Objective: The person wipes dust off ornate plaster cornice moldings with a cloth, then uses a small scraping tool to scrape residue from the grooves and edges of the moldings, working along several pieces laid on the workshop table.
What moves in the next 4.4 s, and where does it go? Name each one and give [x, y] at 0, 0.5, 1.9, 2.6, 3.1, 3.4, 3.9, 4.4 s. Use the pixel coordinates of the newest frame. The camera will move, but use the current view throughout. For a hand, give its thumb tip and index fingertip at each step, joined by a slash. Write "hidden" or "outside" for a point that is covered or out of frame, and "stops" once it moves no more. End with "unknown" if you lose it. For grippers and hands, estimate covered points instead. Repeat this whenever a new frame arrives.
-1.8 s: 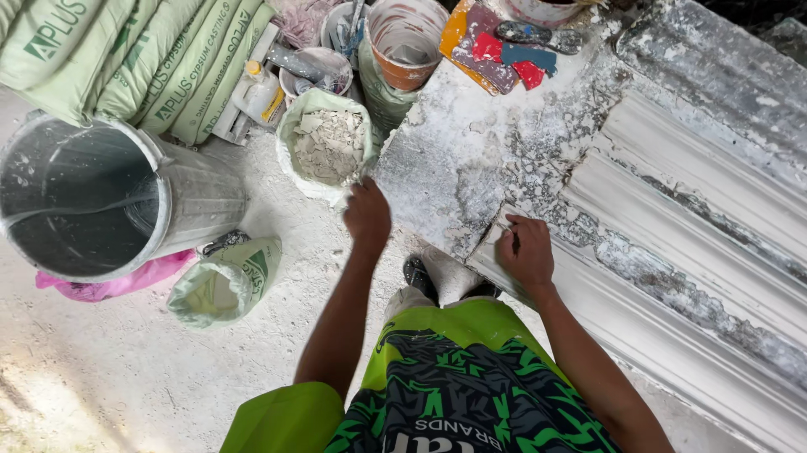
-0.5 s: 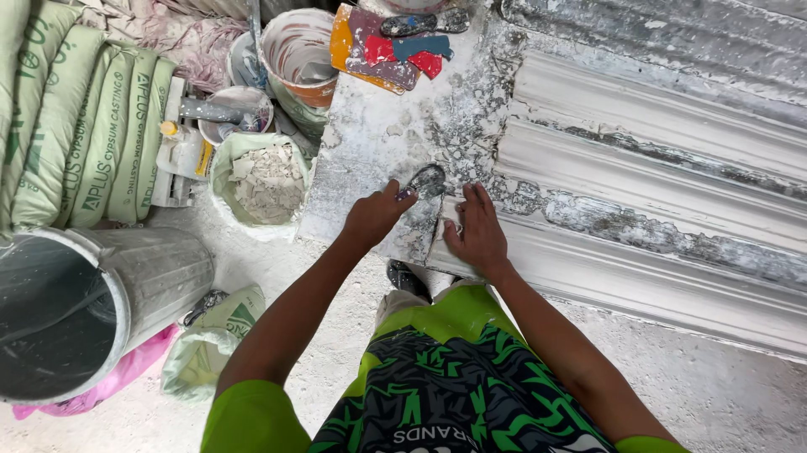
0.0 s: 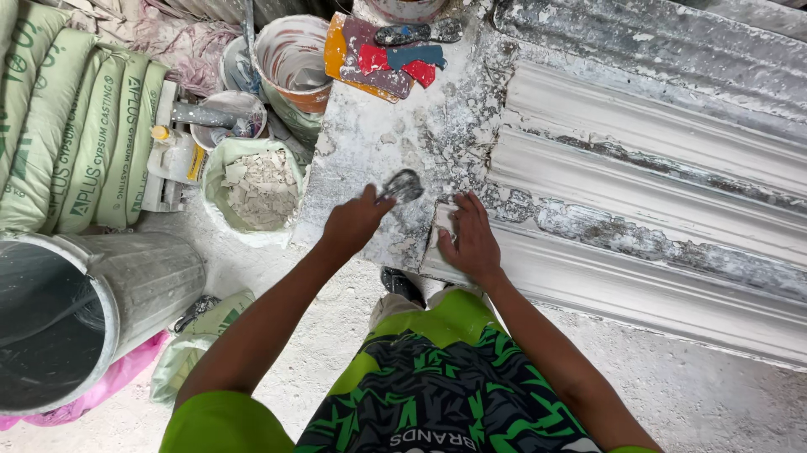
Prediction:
small metal scraper with purple handle: [388, 193] [394, 184] [331, 185] [297, 165] [361, 194] [455, 200] [438, 169] [422, 141]
left hand: [389, 208]/[397, 198] [398, 207]/[401, 185] [350, 215]/[337, 194] [297, 162]/[295, 155] [360, 197]/[365, 191] [449, 202]/[451, 190] [419, 164]/[415, 157] [405, 135]/[395, 125]
right hand: [442, 228]/[452, 210] [447, 230]/[448, 207] [449, 227]/[451, 206] [445, 225]/[443, 206] [504, 270]/[506, 250] [528, 270]/[536, 253] [556, 257]/[559, 242] [579, 239]/[576, 228]

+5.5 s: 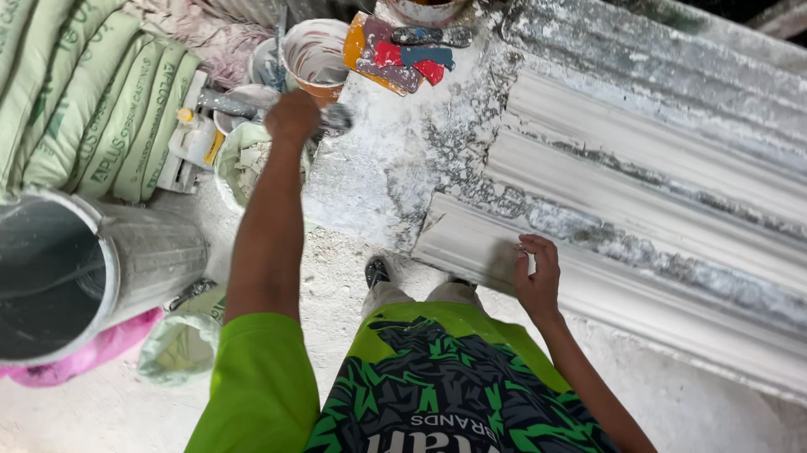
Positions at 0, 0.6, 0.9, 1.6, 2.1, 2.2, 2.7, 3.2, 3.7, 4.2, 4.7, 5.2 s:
small metal scraper with purple handle: [323, 122] [308, 139] [346, 154] [449, 195] [474, 190] [471, 189] [464, 197] [470, 182] [450, 203] [476, 191] [477, 184] [478, 183]
left hand: [316, 98]/[309, 101] [305, 135]/[300, 129] [318, 179]/[304, 174] [439, 218]/[438, 190] [462, 219]/[461, 202] [459, 221]/[459, 202] [461, 213]/[458, 205] [469, 204]/[463, 203] [458, 218]/[453, 214] [469, 216]/[465, 206] [467, 199]/[464, 197] [469, 204]/[466, 196]
right hand: [522, 253]/[519, 246] [498, 295]/[496, 289] [484, 302]/[484, 292] [508, 258]/[509, 246] [537, 196]/[540, 179] [528, 186]/[533, 165] [500, 186]/[511, 155] [501, 180]/[503, 153] [480, 162]/[486, 162] [505, 163]/[508, 165] [505, 167]/[505, 163] [507, 176]/[503, 167]

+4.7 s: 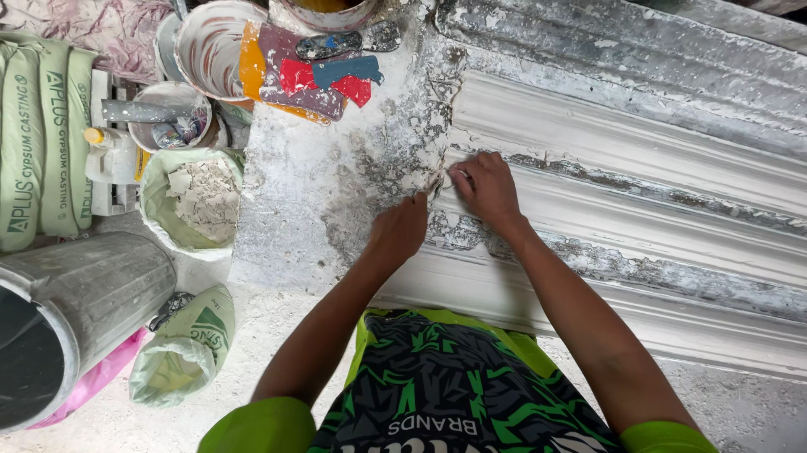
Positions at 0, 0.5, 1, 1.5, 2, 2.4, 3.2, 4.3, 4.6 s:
small metal scraper with purple handle: [429, 194] [430, 194] [432, 194] [404, 215] [438, 168] [443, 146] [445, 139] [437, 139] [448, 131]
left hand: [420, 214]/[417, 210] [422, 221]/[419, 210] [421, 221]/[418, 207] [430, 194]/[425, 191] [430, 194]/[426, 186] [437, 171]/[431, 163] [440, 163]/[434, 156] [435, 163]/[429, 160] [442, 161]/[436, 155]
right hand: [458, 175]/[457, 168] [461, 184]/[455, 175] [470, 195]/[466, 196] [462, 188]/[461, 192] [473, 182]/[465, 180] [475, 120]/[469, 96] [444, 98]/[441, 101] [451, 89]/[444, 96] [467, 83]/[470, 94]

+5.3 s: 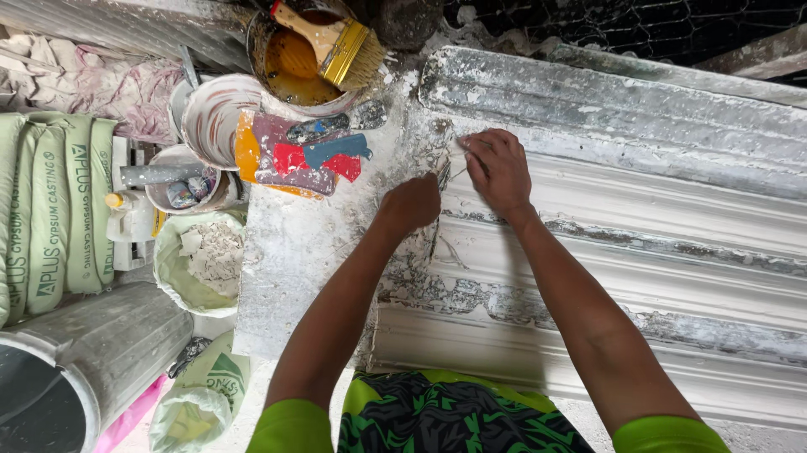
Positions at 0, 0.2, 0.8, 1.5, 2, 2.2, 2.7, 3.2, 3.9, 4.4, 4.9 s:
small metal scraper with purple handle: [443, 176] [439, 191] [446, 171] [456, 178] [422, 173] [445, 163] [410, 178] [420, 180] [419, 167] [413, 153] [282, 247]
left hand: [431, 196]/[426, 193] [433, 207]/[426, 198] [434, 187]/[432, 187] [443, 195]/[438, 188] [429, 168]/[423, 168] [438, 185]/[432, 180] [412, 201]/[405, 180] [413, 208]/[418, 188] [412, 193]/[418, 172] [414, 177]/[419, 155] [290, 261]/[277, 252]
right hand: [467, 157]/[466, 138] [461, 159]/[459, 143] [463, 157]/[467, 154] [479, 171]/[483, 175] [471, 169]/[479, 172] [472, 170]/[479, 172] [475, 164]/[481, 165] [476, 168]/[481, 163] [475, 171]/[482, 167] [474, 166]/[482, 160] [452, 256]/[456, 233]

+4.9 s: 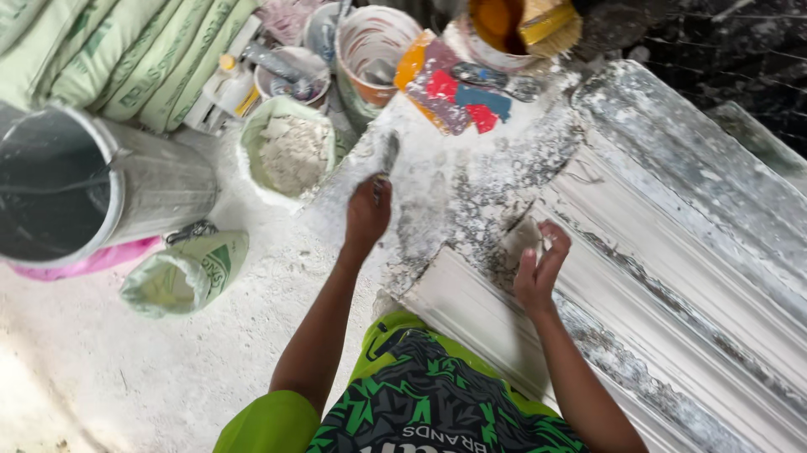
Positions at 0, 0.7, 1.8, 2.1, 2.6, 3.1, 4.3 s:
small metal scraper with purple handle: [386, 166] [332, 190] [513, 315] [529, 321] [538, 312] [526, 305] [457, 207]
left hand: [386, 181]/[378, 168] [334, 205]/[337, 195] [509, 323]/[506, 320] [506, 333]/[509, 304] [511, 300]/[512, 288] [491, 285]/[491, 275] [451, 229]/[461, 212]
right hand: [531, 247]/[547, 228] [487, 277]/[487, 265] [507, 359]/[524, 321] [528, 352]/[540, 322] [541, 330]/[536, 302] [524, 319]/[516, 290] [478, 334]/[494, 316]

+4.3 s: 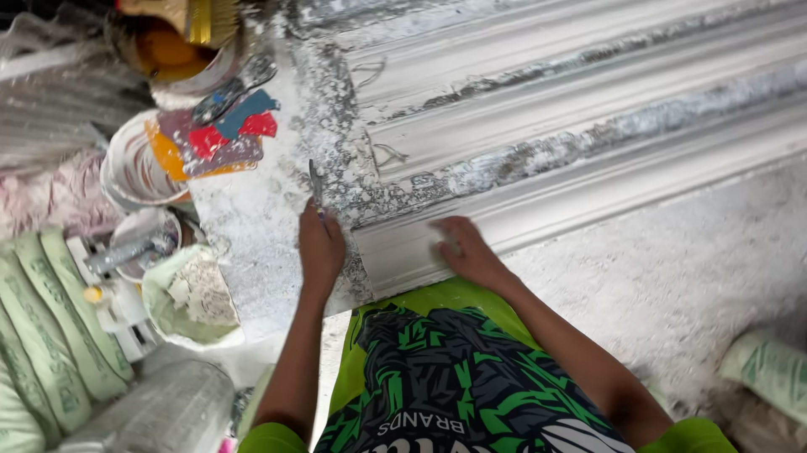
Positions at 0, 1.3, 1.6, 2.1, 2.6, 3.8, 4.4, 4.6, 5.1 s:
small metal scraper with purple handle: [317, 195] [489, 183] [442, 196] [555, 156] [541, 161] [532, 174] [553, 167] [590, 152] [725, 109]
left hand: [332, 213]/[325, 194] [477, 190]/[481, 177] [425, 203]/[441, 187] [533, 157]/[551, 146] [528, 169]/[540, 154] [513, 183]/[531, 168] [538, 169]/[555, 158] [575, 157]/[586, 148] [730, 111]/[719, 104]
right hand: [439, 248]/[434, 224] [508, 237]/[566, 216] [498, 240]/[552, 220] [540, 236]/[556, 216] [613, 197]/[662, 179] [628, 201]/[675, 182] [623, 200]/[675, 179] [618, 204]/[665, 183] [744, 167]/[769, 147]

